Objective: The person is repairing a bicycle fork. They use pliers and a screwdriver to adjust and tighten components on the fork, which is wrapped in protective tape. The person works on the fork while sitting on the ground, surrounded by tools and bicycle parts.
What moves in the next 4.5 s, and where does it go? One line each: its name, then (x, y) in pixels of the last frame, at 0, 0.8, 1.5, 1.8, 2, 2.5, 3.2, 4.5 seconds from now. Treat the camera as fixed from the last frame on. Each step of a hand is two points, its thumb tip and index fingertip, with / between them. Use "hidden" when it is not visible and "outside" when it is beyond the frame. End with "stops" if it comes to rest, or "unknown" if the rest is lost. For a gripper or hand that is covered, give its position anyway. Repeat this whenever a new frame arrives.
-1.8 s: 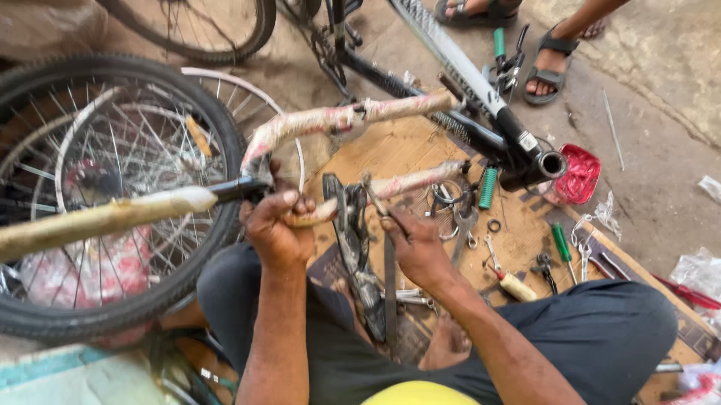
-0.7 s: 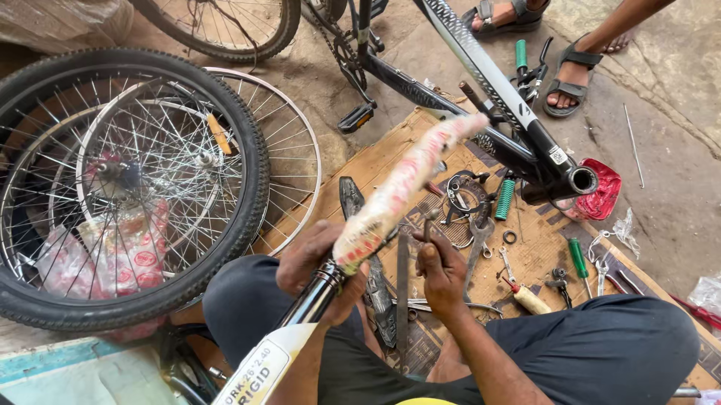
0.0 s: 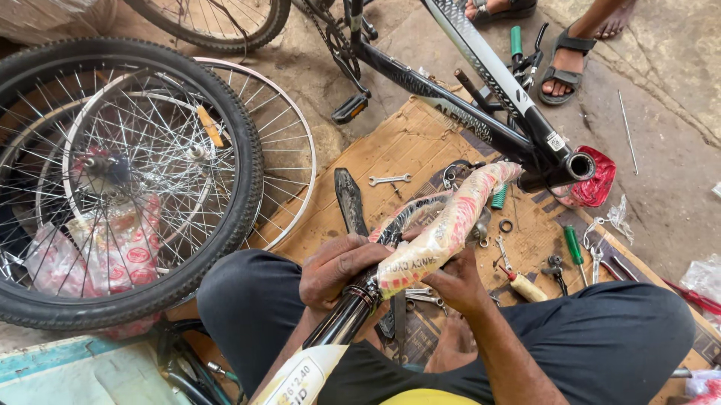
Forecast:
bicycle fork wrapped in protective tape: (370, 288) (387, 294) (263, 205) (265, 203) (268, 204) (279, 195) (320, 187) (391, 176)
slim metal spanner: (452, 251) (489, 274) (436, 254) (412, 245) (397, 239) (384, 242) (387, 242) (429, 273)
left hand: (396, 293)/(386, 246) (417, 295)/(404, 257) (287, 215)/(286, 185) (292, 217)/(289, 186) (290, 212)/(291, 216) (306, 207)/(301, 215) (342, 199)/(333, 193) (412, 188)/(403, 176)
right hand: (416, 273)/(414, 240) (445, 272)/(439, 266) (427, 248)/(412, 222) (421, 254)/(413, 219) (410, 268)/(400, 233) (405, 267)/(386, 241) (397, 261)/(395, 239) (444, 264)/(451, 255)

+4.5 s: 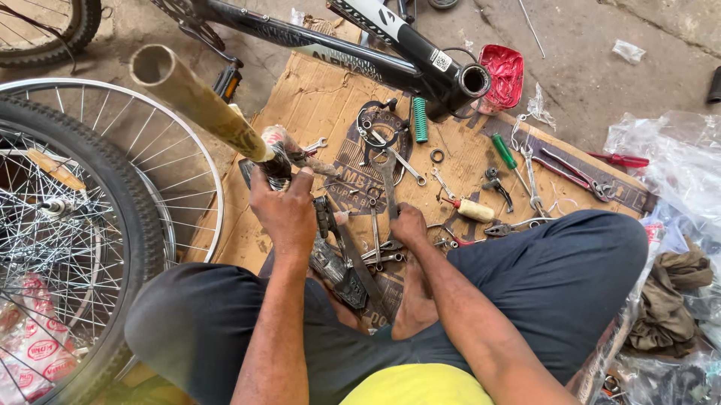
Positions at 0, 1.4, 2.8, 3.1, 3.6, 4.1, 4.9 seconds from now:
bicycle fork wrapped in protective tape: (276, 164) (274, 161) (259, 164) (268, 153) (247, 158) (240, 153) (246, 254)
small box of nuts and bolts: hidden hidden (515, 386) (527, 368) (492, 301) (450, 220) (433, 212)
left hand: (304, 168)/(289, 159) (304, 166)/(294, 162) (242, 154)/(252, 156) (283, 153)/(289, 148) (275, 153)/(267, 149) (269, 149)/(257, 142) (279, 274)/(264, 256)
right hand: (393, 216)/(397, 204) (402, 214)/(397, 204) (565, 358)/(566, 352) (499, 358)/(548, 353) (428, 285)/(454, 241) (431, 244)/(451, 199) (572, 147)/(567, 125)

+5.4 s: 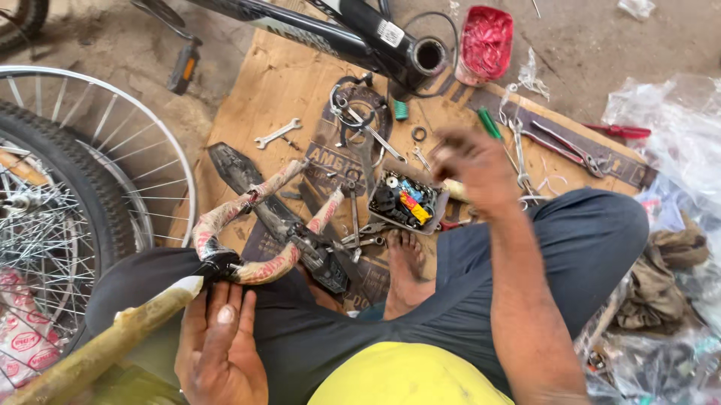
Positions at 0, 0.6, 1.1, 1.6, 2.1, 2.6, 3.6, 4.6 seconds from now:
left hand: (222, 317)/(205, 286) (364, 206)/(366, 199) (373, 186)/(376, 176) (366, 183)/(368, 167) (353, 157)/(355, 167) (366, 166)/(370, 162) (363, 167)/(367, 163) (369, 167)/(372, 163)
right hand: (439, 154)/(436, 136) (390, 177)/(384, 170) (399, 199)/(393, 187) (446, 194)/(446, 188) (396, 213)/(390, 207) (394, 194)/(388, 186) (395, 185)/(398, 180) (413, 180)/(406, 162)

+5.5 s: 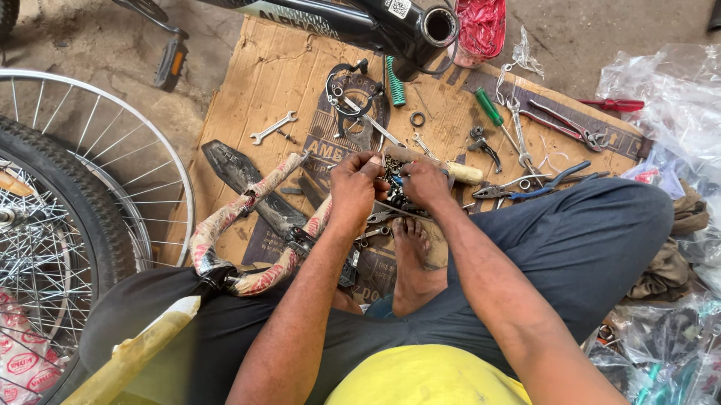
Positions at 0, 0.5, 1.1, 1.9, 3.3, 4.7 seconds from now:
left hand: (376, 160)/(380, 158) (376, 160)/(380, 158) (375, 163)/(378, 159) (377, 166)/(379, 160) (394, 170)/(398, 161) (386, 171)/(385, 160)
right hand: (411, 184)/(401, 178) (412, 172)/(406, 165) (413, 204)/(398, 199) (416, 176)/(410, 174) (416, 167)/(410, 160) (397, 177)/(392, 165)

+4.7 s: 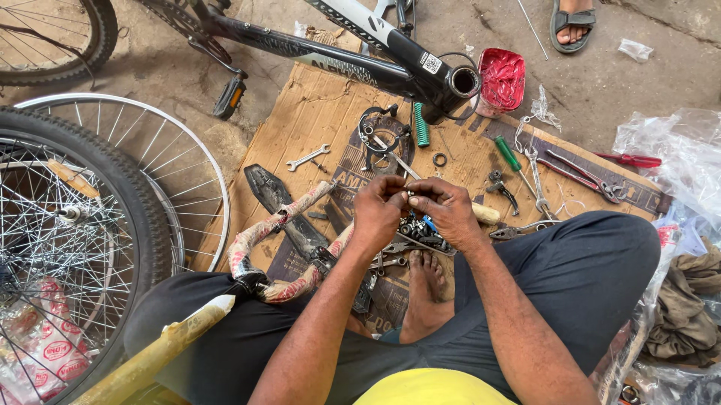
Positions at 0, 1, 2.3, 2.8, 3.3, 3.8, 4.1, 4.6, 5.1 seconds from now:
small metal bolt: (407, 195) (407, 193) (349, 189) hidden hidden hidden hidden hidden hidden
left hand: (405, 193)/(405, 182) (400, 190)/(399, 182) (338, 186)/(338, 175) (309, 171)/(304, 163) (309, 169)/(305, 162) (310, 168)/(307, 160) (311, 169)/(307, 161) (311, 170)/(308, 162) (317, 179)/(315, 170)
right hand: (414, 199)/(411, 188) (416, 197)/(413, 185) (360, 193)/(356, 185) (329, 254)/(317, 242) (317, 259)/(311, 250) (326, 253)/(328, 251) (323, 253)/(330, 248) (321, 251)/(328, 247) (327, 253)/(332, 246)

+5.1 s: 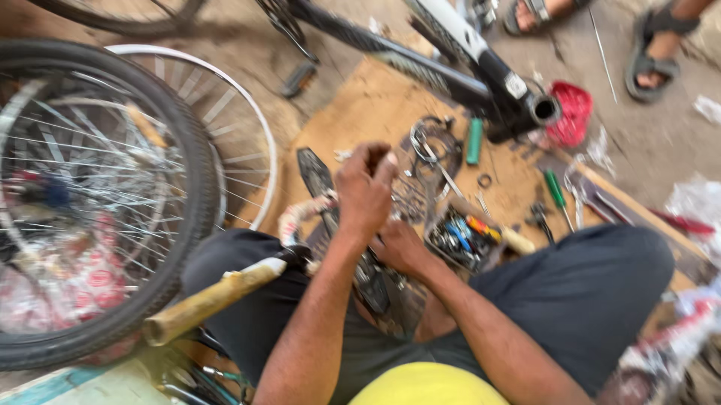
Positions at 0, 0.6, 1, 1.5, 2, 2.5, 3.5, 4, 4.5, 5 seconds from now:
bicycle fork wrapped in protective tape: (295, 256) (295, 256) (311, 241) (346, 193) (337, 169) (338, 162) (367, 143) (349, 148) (343, 147) (345, 141)
small box of nuts and bolts: (463, 237) (463, 237) (463, 237) (463, 237) (463, 237) (463, 237) (463, 237) (463, 237) (463, 225) (456, 220)
left hand: (389, 160)/(388, 152) (304, 298)/(302, 300) (309, 262)/(253, 238) (370, 187)/(349, 171) (363, 174)/(356, 159) (365, 160)/(355, 142) (389, 160)/(362, 135) (370, 168)/(351, 142) (365, 160)/(349, 145) (370, 156)/(351, 142)
right hand: (369, 237)/(374, 232) (368, 225)/(384, 234) (373, 223)/(383, 230) (387, 207)/(390, 216) (382, 214)/(384, 189) (381, 190)/(377, 180) (392, 184)/(394, 173) (372, 181)/(370, 174) (434, 229)/(458, 184) (444, 242)/(449, 215)

